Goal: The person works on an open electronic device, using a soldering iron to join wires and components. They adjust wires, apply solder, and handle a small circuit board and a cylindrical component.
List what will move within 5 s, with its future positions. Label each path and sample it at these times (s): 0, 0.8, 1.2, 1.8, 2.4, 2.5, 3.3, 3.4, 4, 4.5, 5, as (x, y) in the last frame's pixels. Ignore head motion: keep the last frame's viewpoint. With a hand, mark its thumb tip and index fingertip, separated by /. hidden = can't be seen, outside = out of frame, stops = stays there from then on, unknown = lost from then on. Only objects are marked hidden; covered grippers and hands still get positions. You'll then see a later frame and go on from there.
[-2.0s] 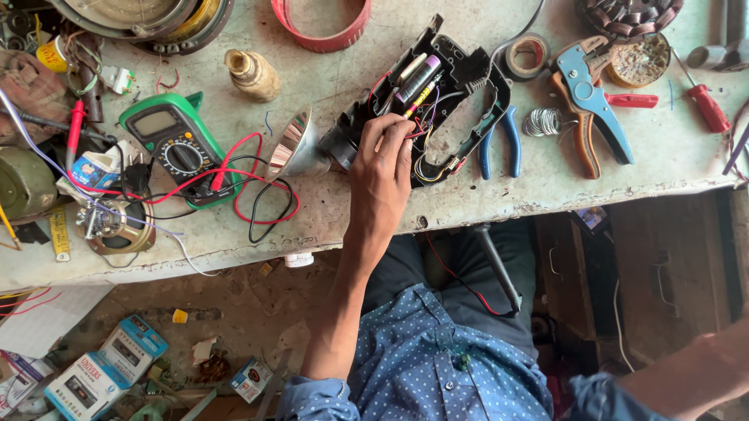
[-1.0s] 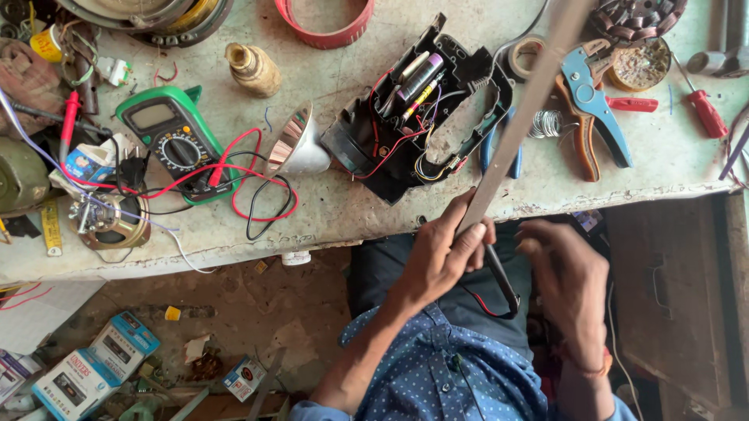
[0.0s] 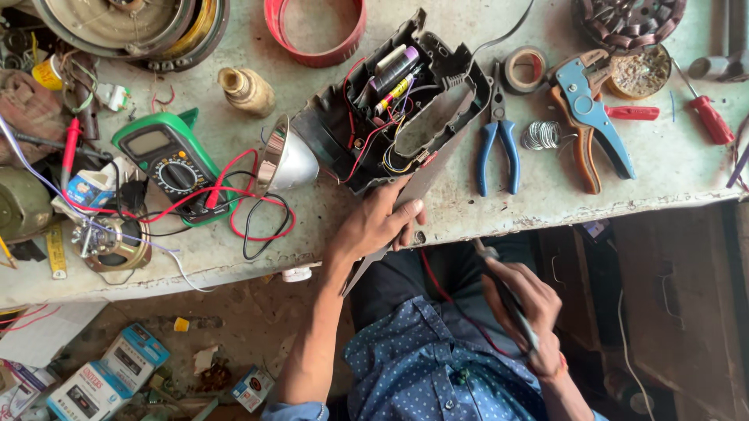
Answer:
long flat metal file: (414, 192) (410, 216) stops
soldering iron: (502, 289) (492, 272) (489, 274) (499, 263) (502, 255) (475, 282) (512, 238) (527, 240) (535, 237) (502, 262) (518, 243)
left hand: (419, 202)/(426, 165) (404, 242)/(413, 240) (402, 241)/(411, 241) (403, 239)/(409, 244) (404, 237)/(407, 245) stops
right hand: (487, 281)/(492, 262) (487, 283)/(493, 267) (492, 284)/(495, 269) (499, 278)/(498, 259) (493, 281)/(491, 262) (484, 279)/(487, 264) (513, 256)/(512, 242) (541, 242)/(530, 230) (552, 236)/(530, 228) (500, 272)/(499, 254) (493, 272)/(500, 251)

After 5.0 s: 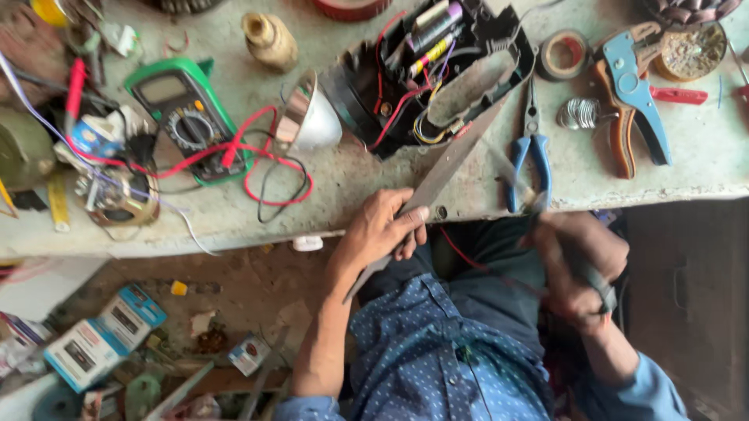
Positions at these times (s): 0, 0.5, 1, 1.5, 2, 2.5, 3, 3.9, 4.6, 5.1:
soldering iron: (551, 226) (539, 225) (510, 252) (580, 210) (575, 215) (551, 215) (551, 224) (573, 211) outside outside
right hand: (517, 254)/(527, 233) (518, 249)/(519, 232) (525, 259)/(522, 243) (609, 210)/(585, 203) (579, 218)/(563, 209) (531, 237)/(533, 220) (531, 243)/(525, 230) (598, 203)/(577, 199) outside outside

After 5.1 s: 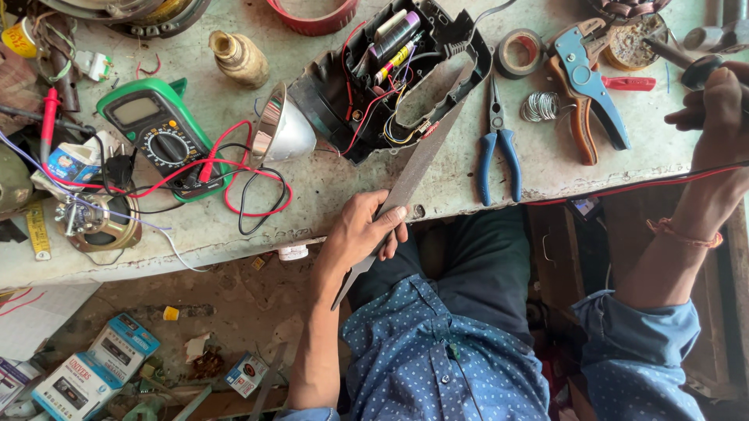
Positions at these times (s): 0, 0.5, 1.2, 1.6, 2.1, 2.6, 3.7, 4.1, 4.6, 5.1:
long flat metal file: (403, 192) (402, 192) (401, 193) (401, 192) (396, 198) (359, 237) (274, 203) (269, 169) (256, 169) (256, 169)
soldering iron: (712, 76) (710, 72) (716, 71) (721, 120) (629, 162) (608, 177) (582, 170) (568, 174) (534, 152) (501, 132)
silver cone reflector: (282, 127) (282, 127) (282, 127) (282, 127) (282, 127) (282, 127) (271, 72) (280, 55) stops
left hand: (405, 207)/(404, 220) (405, 207)/(404, 220) (404, 207)/(406, 220) (404, 207)/(405, 219) (399, 216)/(403, 222) (351, 272)/(356, 273) (287, 217)/(273, 209) (274, 188)/(258, 171) (287, 150)/(280, 139) (388, 68)/(379, 64)
right hand: (722, 85)/(709, 73) (722, 76)/(701, 72) (723, 81)/(691, 88) (719, 128)/(695, 125) (650, 155)/(641, 164) (621, 166)/(614, 179) (607, 158)/(579, 164) (596, 166)/(566, 167) (550, 153)/(540, 147) (495, 140)/(498, 124)

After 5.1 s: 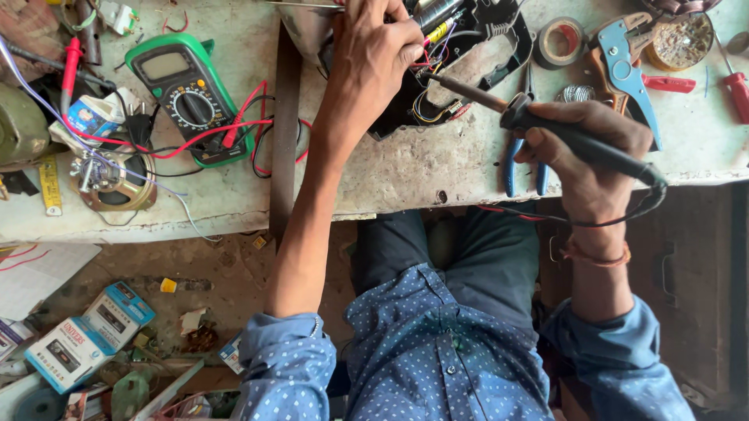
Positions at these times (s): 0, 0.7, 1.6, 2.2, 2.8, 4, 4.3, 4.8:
soldering iron: (538, 122) (556, 101) (561, 94) (568, 82) (561, 87) (556, 92) stops
left hand: (424, 48)/(414, 43) (449, 52)/(433, 49) (443, 51)/(430, 52) (443, 53)/(429, 54) (442, 50)/(422, 57) (434, 52)/(420, 48) (436, 48)/(425, 40) (430, 42)/(422, 40)
right hand: (532, 129)/(535, 114) (544, 113)/(553, 86) (549, 108)/(555, 75) (558, 98)/(563, 68) (554, 101)/(551, 70) (549, 105)/(543, 72) stops

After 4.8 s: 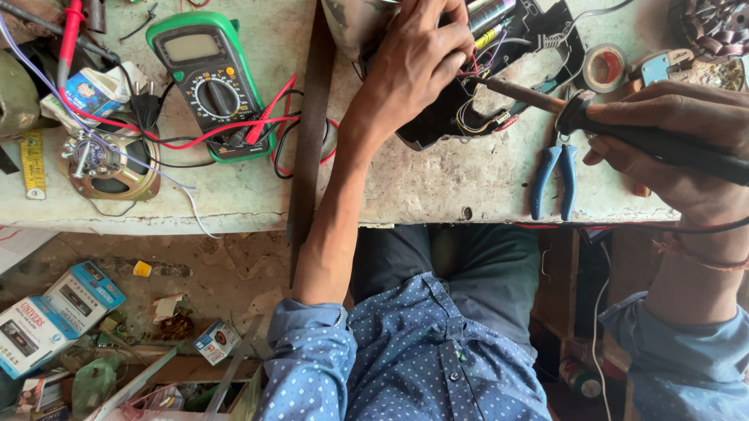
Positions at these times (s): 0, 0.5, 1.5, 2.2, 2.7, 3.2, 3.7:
left hand: (467, 52)/(459, 48) (476, 66)/(465, 51) (476, 57)/(465, 47) (476, 64)/(467, 56) (476, 56)/(463, 49) (475, 53)/(463, 47) (471, 58)/(464, 49)
right hand: (592, 135)/(594, 104) (595, 132)/(595, 102) (596, 125)/(596, 98) (598, 127)/(598, 100) (592, 127)/(592, 101) (607, 139)/(603, 106) (593, 136)/(580, 102)

